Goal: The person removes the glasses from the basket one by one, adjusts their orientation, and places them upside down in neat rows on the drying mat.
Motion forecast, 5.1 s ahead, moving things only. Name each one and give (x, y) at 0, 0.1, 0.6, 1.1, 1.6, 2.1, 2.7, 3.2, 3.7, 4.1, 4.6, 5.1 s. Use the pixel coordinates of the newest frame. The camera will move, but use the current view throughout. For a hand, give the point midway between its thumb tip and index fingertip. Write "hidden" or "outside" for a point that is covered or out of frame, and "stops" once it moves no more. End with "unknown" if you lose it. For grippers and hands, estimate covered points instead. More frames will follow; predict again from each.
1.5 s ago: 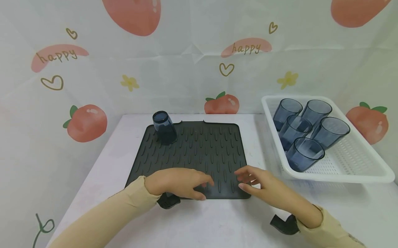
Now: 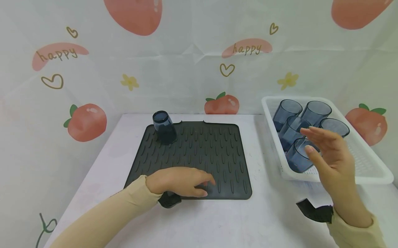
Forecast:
right hand: (309, 139) (314, 136) (323, 132) (318, 133) (310, 136) (306, 139) (301, 141) (299, 142) (298, 144) stops

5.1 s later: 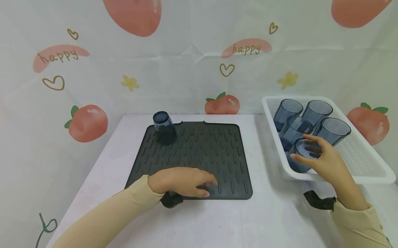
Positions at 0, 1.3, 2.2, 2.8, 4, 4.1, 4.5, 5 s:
blue translucent glass: (303, 155) (317, 141) (300, 138) (275, 144) (245, 164) (245, 164) (242, 164) (241, 163)
left hand: (210, 192) (212, 192) (210, 193) (210, 192) (208, 184) (208, 180) (213, 165) (223, 164)
right hand: (298, 146) (324, 133) (319, 130) (290, 136) (255, 155) (254, 155) (252, 155) (251, 154)

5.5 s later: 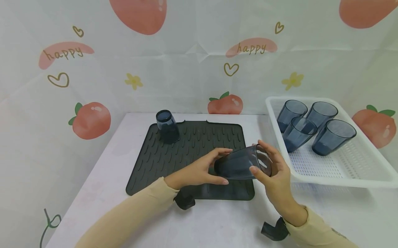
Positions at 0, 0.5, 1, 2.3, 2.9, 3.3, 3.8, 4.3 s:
blue translucent glass: (243, 163) (242, 163) (241, 163) (234, 161) (231, 163) (228, 165) (223, 160) (220, 160)
left hand: (229, 167) (231, 168) (230, 167) (219, 160) (217, 155) (219, 155) (215, 150) (215, 150)
right hand: (254, 154) (252, 154) (254, 153) (251, 158) (243, 166) (238, 170) (238, 179) (237, 195)

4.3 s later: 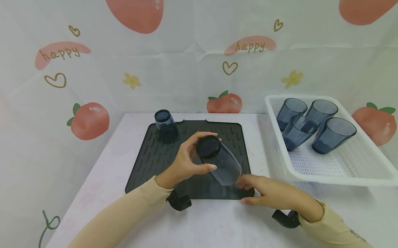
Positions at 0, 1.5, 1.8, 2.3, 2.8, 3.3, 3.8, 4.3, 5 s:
blue translucent glass: (219, 160) (212, 149) (209, 143) (202, 124) (198, 121) (198, 125) stops
left hand: (214, 150) (210, 143) (207, 135) (198, 115) (197, 111) (197, 115) stops

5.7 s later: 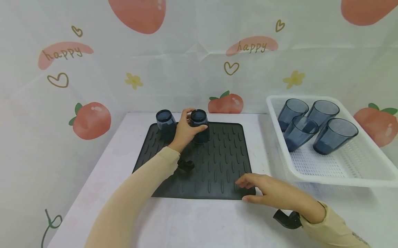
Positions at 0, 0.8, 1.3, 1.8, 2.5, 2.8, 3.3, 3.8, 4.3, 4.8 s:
left hand: (199, 117) (198, 116) (197, 111) (202, 113) (224, 161) (228, 177) (224, 192) (220, 201) stops
right hand: (238, 194) (239, 194) (238, 194) (238, 193) (237, 193) (237, 193) (238, 194) (238, 192) (252, 172) (304, 123)

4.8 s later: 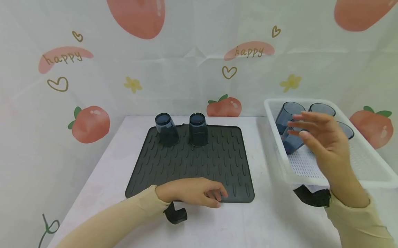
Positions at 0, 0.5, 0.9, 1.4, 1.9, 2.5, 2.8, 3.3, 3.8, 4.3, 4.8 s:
blue translucent glass: (346, 131) (346, 131) (346, 131) (346, 131) (346, 131) (346, 131) (346, 131) (346, 131) (346, 131) (325, 139) (326, 139)
right hand: (301, 124) (356, 81) (357, 80) (352, 95) (342, 107) (335, 116) (334, 119) (333, 122) (332, 124) (331, 125) (331, 127)

